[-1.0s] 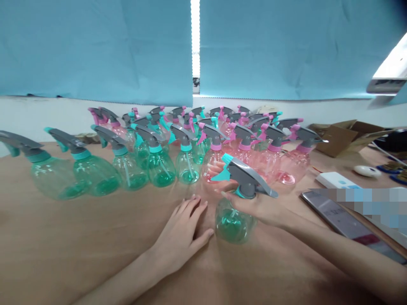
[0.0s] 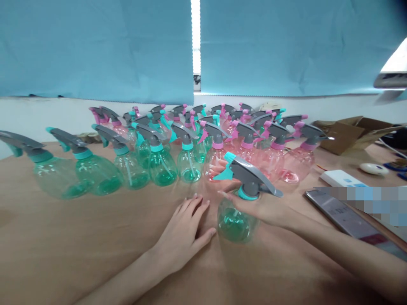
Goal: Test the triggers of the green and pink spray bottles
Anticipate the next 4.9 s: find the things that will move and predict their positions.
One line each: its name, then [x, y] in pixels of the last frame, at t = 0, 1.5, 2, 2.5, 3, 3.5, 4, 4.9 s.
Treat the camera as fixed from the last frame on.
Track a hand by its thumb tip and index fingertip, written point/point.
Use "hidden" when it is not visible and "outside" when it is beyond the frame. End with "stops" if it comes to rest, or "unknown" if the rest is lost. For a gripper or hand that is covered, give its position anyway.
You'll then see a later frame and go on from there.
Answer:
right hand: [224, 192]/[227, 196] [231, 195]/[223, 190] [230, 194]/[224, 193] [229, 193]/[223, 194] [230, 193]/[224, 192] [232, 194]/[226, 194] [234, 195]/[225, 193] [229, 191]/[227, 191]

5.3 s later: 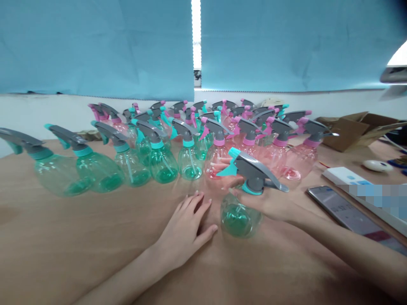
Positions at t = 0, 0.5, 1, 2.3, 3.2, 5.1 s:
green spray bottle: [243, 206] [243, 206] [244, 207] [244, 205] [246, 207] [180, 235]
left hand: [214, 227]/[211, 203] [214, 228]/[212, 203] [214, 227]/[212, 203] [214, 228]/[211, 203] [214, 227]/[211, 203] [199, 252]/[193, 206]
right hand: [231, 188]/[229, 189] [234, 190]/[229, 190] [236, 190]/[237, 192] [233, 187]/[230, 187] [239, 190]/[233, 190] [184, 200]/[176, 194]

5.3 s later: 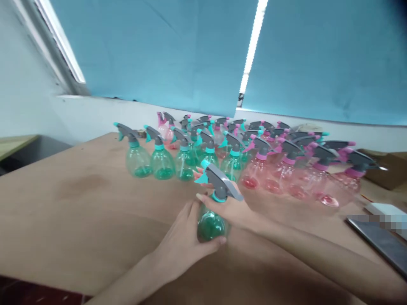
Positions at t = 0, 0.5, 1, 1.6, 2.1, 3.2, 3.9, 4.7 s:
green spray bottle: [214, 215] [128, 212] [102, 174] [111, 163] [112, 162] [112, 154] stops
green spray bottle: [137, 158] [137, 158] [137, 158] [137, 158] [135, 164] [204, 225] [276, 222] hidden
left hand: [221, 236]/[213, 195] [143, 219]/[130, 193] [112, 174]/[93, 164] [120, 163]/[101, 154] [120, 164]/[100, 154] [210, 262]/[197, 203] [286, 265]/[272, 203] [251, 239]/[249, 203]
right hand: [199, 195]/[195, 175] [104, 229]/[118, 183] [129, 169]/[135, 153] [123, 163]/[137, 157] [122, 165]/[142, 149] [193, 246]/[207, 212] [274, 206]/[262, 183] unknown

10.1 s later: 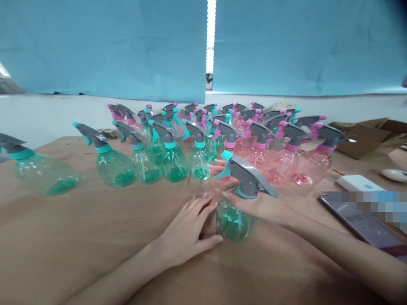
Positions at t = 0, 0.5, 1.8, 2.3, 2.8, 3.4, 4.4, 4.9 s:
right hand: [220, 193]/[211, 189] [219, 194]/[207, 185] [226, 195]/[214, 180] [223, 192]/[211, 178] [223, 191]/[210, 175] [225, 193]/[216, 190] [232, 196]/[216, 177] [224, 192]/[223, 189]

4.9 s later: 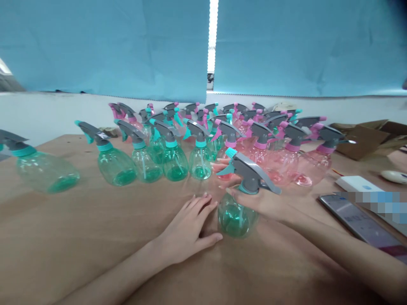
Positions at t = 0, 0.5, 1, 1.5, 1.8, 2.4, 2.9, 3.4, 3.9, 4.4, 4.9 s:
green spray bottle: [239, 206] [239, 206] [238, 205] [239, 206] [242, 207] [238, 205] [237, 206] [222, 215] [92, 248] [66, 190] [80, 176]
left hand: [222, 239]/[219, 205] [222, 239]/[218, 205] [222, 238]/[217, 205] [221, 238]/[218, 205] [222, 238]/[219, 206] [222, 238]/[219, 204] [224, 238]/[220, 204] [225, 250]/[213, 203] [117, 246]/[106, 217] [72, 188]/[54, 178] [85, 175]/[68, 164]
right hand: [225, 191]/[224, 188] [224, 190]/[216, 182] [220, 187]/[212, 172] [226, 190]/[222, 186] [235, 195]/[230, 183] [226, 187]/[218, 185] [227, 188]/[218, 185] [208, 196]/[201, 168] [50, 268]/[81, 189] [83, 185]/[109, 162] [83, 166]/[108, 158]

